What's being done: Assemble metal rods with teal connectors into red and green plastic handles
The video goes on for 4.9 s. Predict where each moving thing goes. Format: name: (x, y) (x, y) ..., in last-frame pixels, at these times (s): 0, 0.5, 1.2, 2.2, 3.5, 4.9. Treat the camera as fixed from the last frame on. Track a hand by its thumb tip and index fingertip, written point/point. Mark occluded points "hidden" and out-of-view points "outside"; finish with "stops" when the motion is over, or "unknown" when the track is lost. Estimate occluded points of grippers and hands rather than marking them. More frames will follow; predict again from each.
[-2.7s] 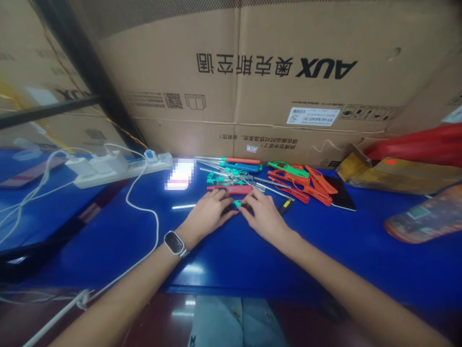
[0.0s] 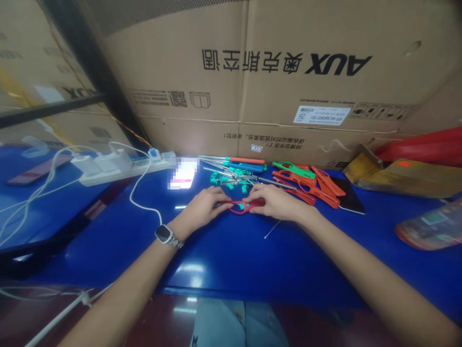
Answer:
red plastic handle cover half: (245, 205) (245, 204) (247, 202) (248, 207) (248, 185) (246, 186)
red handle half with teal trigger mechanism: (243, 209) (244, 208) (245, 206) (246, 211) (246, 188) (247, 188)
silver metal rod: (181, 207) (182, 206) (181, 208) (181, 207) (204, 148) (283, 163)
left hand: (233, 204)/(234, 204) (231, 200)/(231, 202) (230, 199)/(230, 202) (233, 206)/(234, 205) (238, 166)/(245, 169) (253, 191)/(248, 197)
right hand: (251, 210)/(242, 202) (250, 210)/(244, 202) (255, 206)/(250, 199) (254, 218)/(258, 210) (248, 190)/(242, 191) (258, 173)/(255, 179)

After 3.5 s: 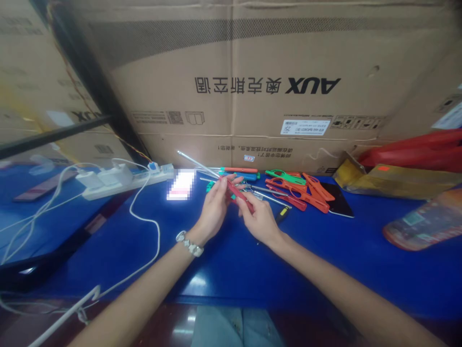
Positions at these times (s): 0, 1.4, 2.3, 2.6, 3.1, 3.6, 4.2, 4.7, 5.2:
red plastic handle cover half: (239, 195) (237, 196) (231, 209) (236, 205) (234, 197) (233, 199) (237, 198) stops
red handle half with teal trigger mechanism: (238, 198) (238, 198) (232, 209) (235, 207) (233, 199) (232, 201) (236, 200) stops
silver metal rod: (198, 163) (270, 173) (214, 147) (211, 156) (196, 156) (195, 161) (193, 159) (201, 160) (209, 152)
left hand: (228, 178)/(235, 180) (244, 200)/(240, 206) (232, 173)/(233, 181) (230, 176)/(236, 176) (221, 172)/(224, 177) (221, 172)/(222, 180) (223, 174)/(225, 179) (223, 174)/(228, 182) (229, 176)/(234, 181)
right hand: (239, 199)/(234, 200) (246, 184)/(245, 189) (233, 195)/(233, 207) (232, 204)/(233, 209) (235, 207)/(237, 198) (231, 207)/(237, 197) (233, 205)/(237, 203) (235, 205)/(237, 201) (234, 205)/(233, 201)

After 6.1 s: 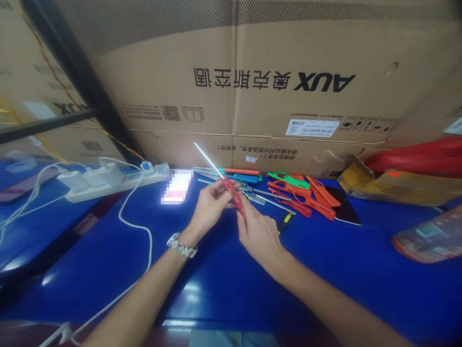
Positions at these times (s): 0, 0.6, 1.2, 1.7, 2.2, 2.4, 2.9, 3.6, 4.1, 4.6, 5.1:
red plastic handle cover half: (236, 200) (235, 204) (233, 204) (234, 209) (233, 215) (235, 213) (233, 215) (227, 221) (235, 223) (242, 216) (240, 191)
red handle half with teal trigger mechanism: (235, 201) (234, 206) (231, 206) (233, 211) (232, 217) (233, 215) (232, 217) (226, 222) (233, 224) (241, 217) (241, 194)
silver metal rod: (208, 160) (206, 162) (216, 151) (206, 155) (206, 158) (205, 160) (204, 157) (209, 154) (212, 153) (231, 158) (255, 147)
left hand: (239, 190)/(238, 183) (236, 194)/(237, 189) (225, 177)/(237, 186) (224, 177)/(228, 188) (224, 177)/(228, 187) (226, 177)/(228, 187) (227, 175)/(228, 186) (216, 171)/(223, 199) (216, 172)/(226, 201) (245, 190)/(250, 191) (242, 191)/(249, 192)
right hand: (241, 214)/(238, 192) (238, 217)/(237, 199) (234, 219)/(233, 205) (230, 212)/(230, 218) (223, 218)/(230, 222) (225, 219)/(230, 217) (220, 219)/(224, 228) (222, 233)/(227, 206) (233, 202)/(225, 218) (243, 198)/(236, 214) (235, 206)/(230, 215)

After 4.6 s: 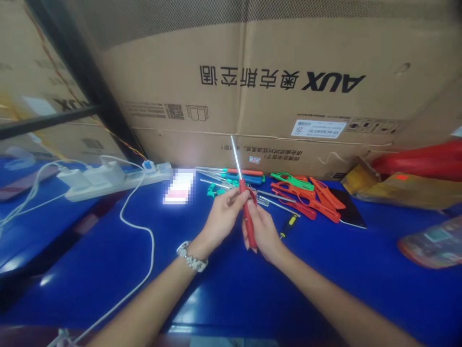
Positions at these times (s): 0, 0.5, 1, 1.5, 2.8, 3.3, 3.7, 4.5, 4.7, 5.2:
red plastic handle cover half: (248, 218) (246, 192) (248, 203) (249, 203) (253, 206) (229, 212) (206, 208) (216, 215) (215, 215) (221, 210)
red handle half with teal trigger mechanism: (247, 219) (247, 195) (248, 205) (250, 205) (254, 208) (229, 214) (207, 211) (216, 218) (215, 218) (222, 212)
silver metal rod: (237, 158) (263, 147) (293, 189) (300, 190) (313, 185) (268, 187) (240, 176) (255, 193) (252, 194) (256, 192)
left hand: (252, 191)/(256, 192) (249, 192)/(255, 192) (253, 208)/(257, 201) (253, 208)/(257, 208) (256, 214)/(252, 222) (223, 220)/(217, 230) (204, 215)/(199, 227) (210, 225)/(205, 232) (210, 224)/(205, 231) (222, 217)/(216, 222)
right hand: (249, 199)/(242, 215) (241, 207)/(235, 216) (254, 202)/(252, 200) (254, 200)/(254, 201) (257, 199)/(256, 204) (246, 215)/(239, 207) (221, 193)/(218, 190) (275, 175)/(271, 177) (270, 177)/(265, 177) (275, 171)/(267, 183)

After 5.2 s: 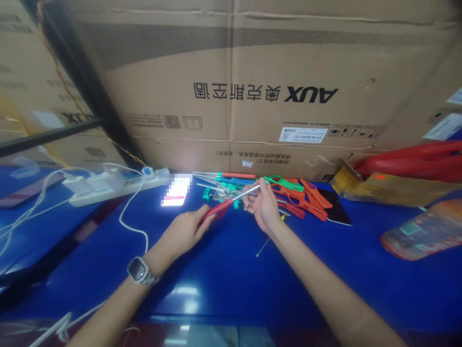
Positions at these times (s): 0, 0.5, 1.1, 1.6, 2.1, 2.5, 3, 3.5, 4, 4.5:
red plastic handle cover half: (214, 211) (208, 228) (194, 228) (182, 227) (180, 230) (179, 230) (179, 229) (184, 232) (185, 231) (221, 211)
red handle half with teal trigger mechanism: (215, 213) (208, 230) hidden hidden hidden hidden hidden hidden hidden (227, 212)
silver metal rod: (245, 194) (250, 193) (249, 192) (245, 194) (245, 195) (245, 196) (247, 201) (258, 197) (257, 195) (254, 194)
small teal ring connector: (259, 184) (263, 182) (261, 183) (262, 186) (260, 187) (259, 188) (262, 196) (252, 199) (242, 203) (232, 206)
left hand: (215, 218)/(210, 223) (240, 204)/(236, 211) (237, 205)/(234, 210) (231, 205)/(225, 211) (231, 207)/(225, 209) (232, 208)/(228, 207) (233, 211)/(228, 212) (236, 211)/(233, 206) (230, 212)/(228, 211) (230, 212)/(227, 216)
right hand: (261, 174)/(256, 185) (266, 173)/(259, 181) (260, 178)/(254, 179) (264, 178)/(265, 185) (258, 181)/(265, 189) (257, 182)/(264, 192) (257, 181)/(267, 198) (236, 190)/(242, 206) (229, 193)/(230, 212) (231, 203)/(235, 204)

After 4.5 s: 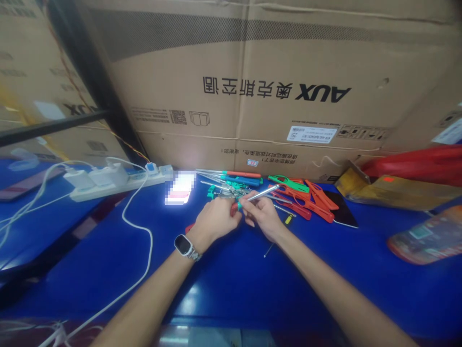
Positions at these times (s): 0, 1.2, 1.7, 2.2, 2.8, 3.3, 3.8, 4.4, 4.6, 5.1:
red plastic handle cover half: (232, 209) (237, 213) (224, 222) (211, 233) stops
red handle half with teal trigger mechanism: (234, 211) (238, 207) (241, 204) hidden hidden hidden hidden (211, 205) (217, 200) (230, 199)
silver metal rod: (263, 193) (270, 193) (268, 194) (251, 196) (246, 202) (243, 196) (234, 210) hidden hidden hidden
small teal ring connector: (240, 205) (245, 205) (245, 205) (270, 192) (254, 198) (291, 182) hidden hidden hidden hidden
left hand: (236, 212)/(233, 216) (245, 223)/(240, 200) (241, 211)/(242, 205) (235, 205)/(233, 207) (240, 208)/(234, 208) (236, 205)/(233, 207) (214, 200)/(220, 197) (198, 214)/(205, 208) (209, 203)/(213, 195) (228, 203)/(229, 195)
right hand: (240, 202)/(243, 203) (244, 198)/(249, 202) (244, 196)/(246, 204) (267, 183)/(274, 191) (253, 185)/(256, 199) (273, 180)/(275, 188) (253, 197)/(251, 195) (226, 209)/(219, 205) (235, 203)/(225, 195) (254, 189)/(242, 182)

